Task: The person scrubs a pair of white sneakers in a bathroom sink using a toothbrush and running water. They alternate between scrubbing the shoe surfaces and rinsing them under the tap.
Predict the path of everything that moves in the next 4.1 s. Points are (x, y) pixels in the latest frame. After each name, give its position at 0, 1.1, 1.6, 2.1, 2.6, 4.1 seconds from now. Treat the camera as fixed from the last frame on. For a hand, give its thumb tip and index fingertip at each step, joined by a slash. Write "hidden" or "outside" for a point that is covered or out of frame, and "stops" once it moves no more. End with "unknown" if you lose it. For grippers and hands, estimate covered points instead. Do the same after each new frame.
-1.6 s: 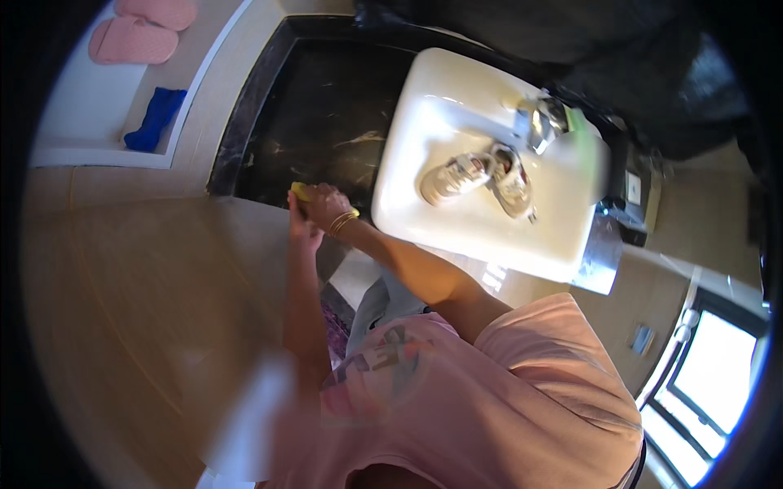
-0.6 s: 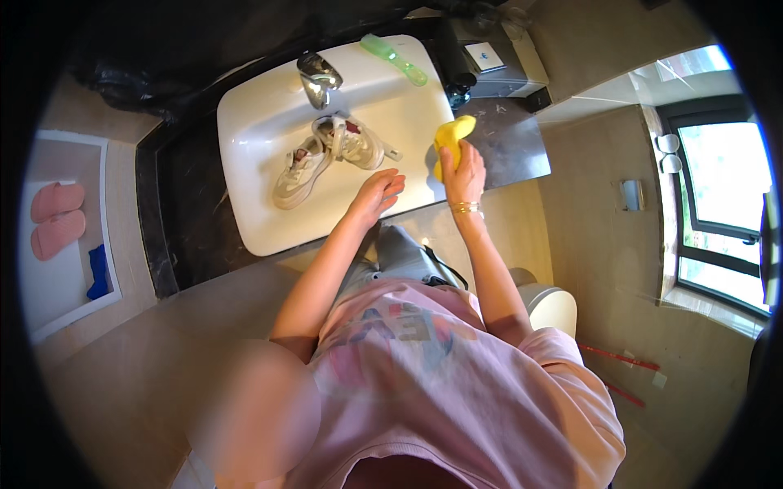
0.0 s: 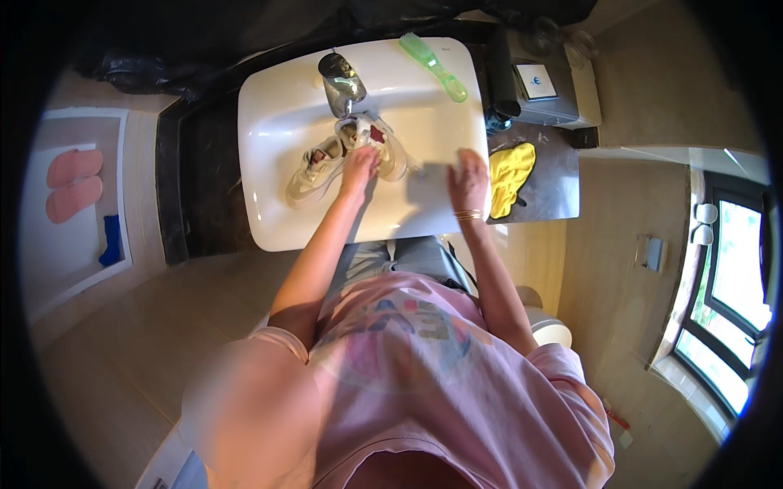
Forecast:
left hand: (372, 155)/(373, 150) (378, 140)/(370, 136) (350, 121)/(357, 127) (348, 127)/(350, 126) (354, 122)/(351, 129) (318, 139)/(318, 149)
right hand: (451, 168)/(462, 150) (382, 149)/(399, 132) (379, 136)/(399, 121) (373, 134)/(373, 139) (363, 142)/(396, 126) (408, 133)/(385, 127)

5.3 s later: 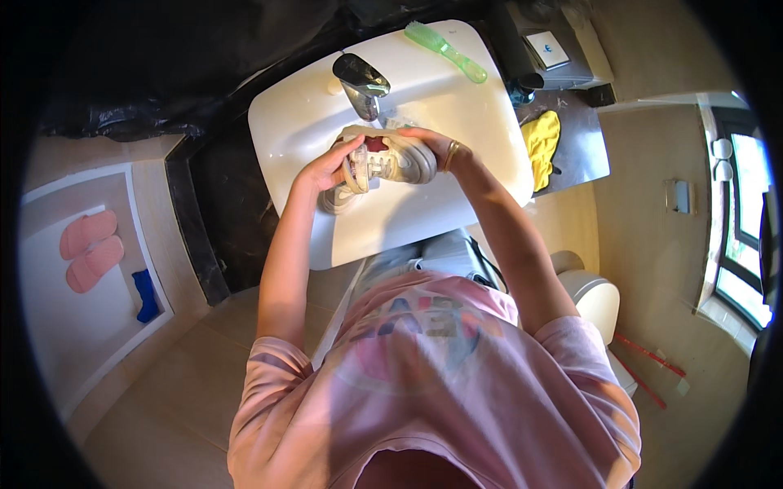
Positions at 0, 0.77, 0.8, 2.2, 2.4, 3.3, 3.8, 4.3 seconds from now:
white sneaker with maroon patches: (389, 156) (370, 135) (371, 136) (388, 137) (393, 137) (396, 139) (398, 142) (387, 169)
white scrub brush with green label: (399, 123) (415, 128) (418, 126) (386, 155) (404, 136) (384, 144) (414, 132) (423, 152)
left hand: (363, 137)/(374, 140) (334, 125)/(352, 123) (335, 125)/(353, 123) (355, 128)/(378, 122) (356, 126)/(383, 122) (350, 129)/(376, 122) (351, 124)/(379, 119) (377, 144)/(370, 140)
right hand: (401, 128)/(383, 140) (426, 144)/(435, 146) (428, 142)/(437, 145) (403, 182)/(407, 178) (409, 167)/(412, 168) (402, 168)/(408, 169) (413, 165)/(416, 160) (435, 180)/(439, 182)

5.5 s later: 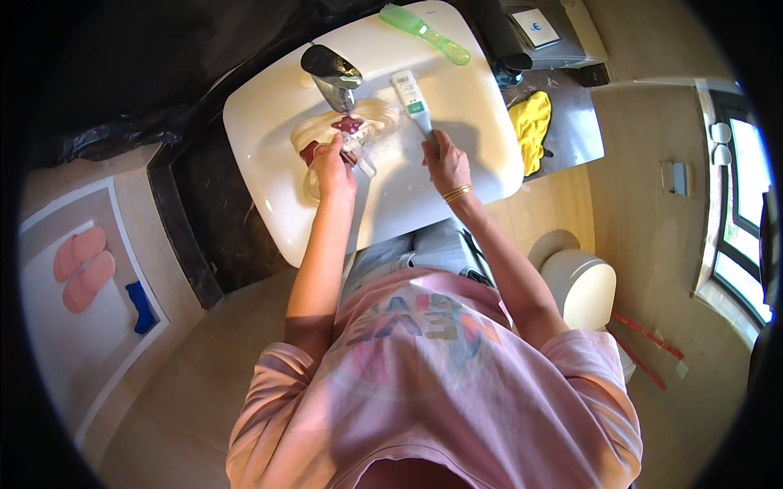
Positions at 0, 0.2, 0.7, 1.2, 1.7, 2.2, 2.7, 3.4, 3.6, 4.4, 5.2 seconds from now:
white sneaker with maroon patches: (351, 130) (342, 136) (340, 140) (363, 129) (364, 145) (366, 144) (353, 126) (355, 127) (357, 127) (365, 148) (383, 148)
white scrub brush with green label: (416, 109) (395, 124) (355, 129) (401, 116) (408, 83) (371, 106) (375, 140) (390, 96) (393, 101) stops
left hand: (336, 133)/(336, 133) (326, 136)/(328, 137) (328, 135)/(329, 131) (339, 131)/(347, 128) (352, 137)/(363, 132) (352, 139)/(366, 135) (328, 122)/(339, 122) (340, 110)/(351, 107) (335, 120)/(346, 117) (357, 138)/(356, 122) (366, 134)/(356, 138)
right hand: (425, 143)/(429, 139) (406, 152)/(411, 148) (372, 153)/(377, 145) (398, 142)/(405, 145) (385, 112)/(386, 116) (371, 137)/(372, 142) (382, 174)/(383, 150) (350, 103)/(346, 106) (371, 120)/(371, 119) (382, 140)/(388, 137) (396, 133)/(405, 123)

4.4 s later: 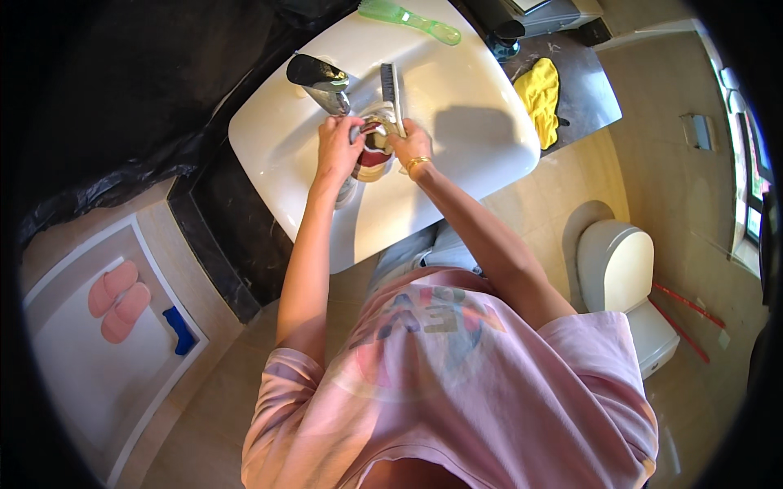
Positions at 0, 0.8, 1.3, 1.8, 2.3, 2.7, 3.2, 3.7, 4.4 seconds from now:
white sneaker with maroon patches: (374, 147) (393, 143) (405, 134) (396, 108) (412, 104) (407, 109) (405, 116) (412, 126) (403, 129)
white sneaker with maroon patches: (346, 189) (346, 189) (346, 189) (346, 189) (346, 189) (346, 189) (346, 189) (346, 189) (308, 182)
white scrub brush with green label: (394, 97) (391, 100) (404, 132) (383, 137) (403, 123) (402, 119) (412, 126) stops
left hand: (364, 138)/(360, 122) (373, 132)/(364, 137) (384, 120)/(378, 120) (361, 125)/(367, 121) (381, 115)/(388, 113) (371, 110)/(377, 112) (382, 115)/(380, 118) (382, 133)/(364, 120) (327, 154)/(314, 149)
right hand: (390, 136)/(396, 132) (403, 127)/(410, 115) (422, 142)/(414, 140) (397, 160)/(388, 143) (416, 143)/(411, 129) (419, 138)/(410, 125) (423, 158)/(425, 135) (414, 153)/(441, 140) (408, 150)/(435, 119)

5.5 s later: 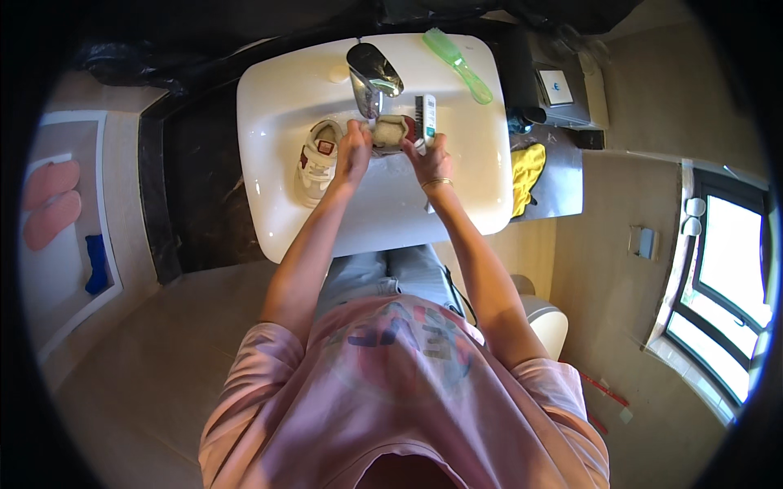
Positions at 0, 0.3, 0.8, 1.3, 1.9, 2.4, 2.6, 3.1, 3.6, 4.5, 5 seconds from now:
white sneaker with maroon patches: (391, 133) (388, 130) (362, 152) (363, 158) (352, 174) (368, 185) (365, 176) (382, 165) (414, 155) (395, 161) (394, 165)
white scrub brush with green label: (428, 130) (425, 112) (393, 126) (401, 139) (378, 144) (376, 131) (406, 130) (408, 148) stops
left hand: (365, 130)/(359, 127) (368, 142)/(368, 125) (350, 143)/(342, 145) (359, 142)/(356, 136) (351, 143)/(350, 140) (362, 144)/(360, 145) (356, 139)/(354, 140) (362, 135)/(372, 136) (367, 131)/(386, 137) (375, 133)/(378, 126) (373, 127)/(376, 133)
right hand: (402, 144)/(432, 142) (405, 127)/(423, 124) (386, 137)/(387, 141) (393, 157)/(413, 135) (377, 168)/(374, 140) (384, 150)/(387, 129) (410, 151)/(418, 128) (396, 145)/(387, 148) (391, 152)/(430, 136) (389, 107)/(381, 113) (375, 118)/(394, 113)

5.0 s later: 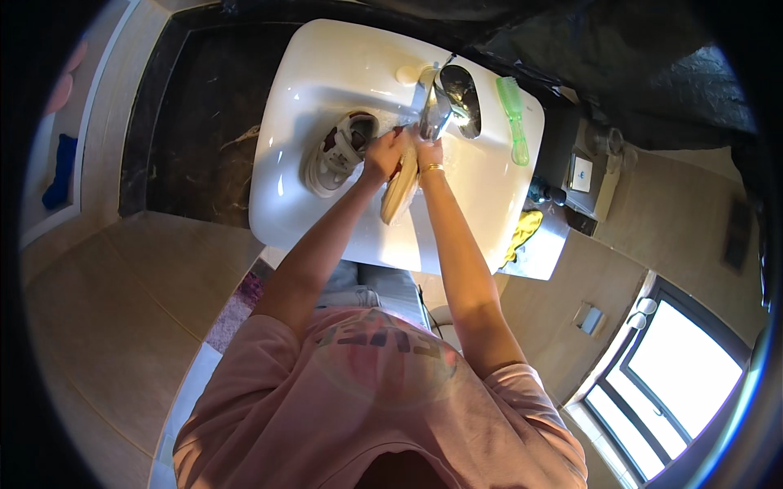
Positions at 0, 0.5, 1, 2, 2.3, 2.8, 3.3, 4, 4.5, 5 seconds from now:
white sneaker with maroon patches: (401, 177) (416, 184) (425, 188) (322, 57) (320, 64) stops
white sneaker with maroon patches: (340, 153) (340, 153) (340, 153) (336, 153) (355, 157) (384, 163) (389, 152) (395, 165) (400, 172) (406, 173)
white scrub brush with green label: (422, 167) (422, 167) (422, 167) (422, 167) (422, 167) (426, 157) (412, 170) (406, 166) (414, 153) (422, 170)
left hand: (404, 137)/(401, 142) (410, 130)/(421, 139) (425, 162)/(416, 151) (345, 55)/(345, 38) (363, 150)/(372, 140) (385, 162)/(385, 152) (385, 174)/(383, 156) (385, 175)/(388, 166) (387, 174)/(391, 167) (391, 172)/(393, 168)
right hand: (408, 128)/(423, 128) (410, 154)/(449, 138) (450, 147)/(423, 148) (355, 137)/(375, 135) (371, 141)/(382, 137) (432, 163)/(442, 159) (425, 197)/(429, 180) (411, 183)/(419, 188) (417, 166)/(427, 173) (431, 184)/(438, 197)

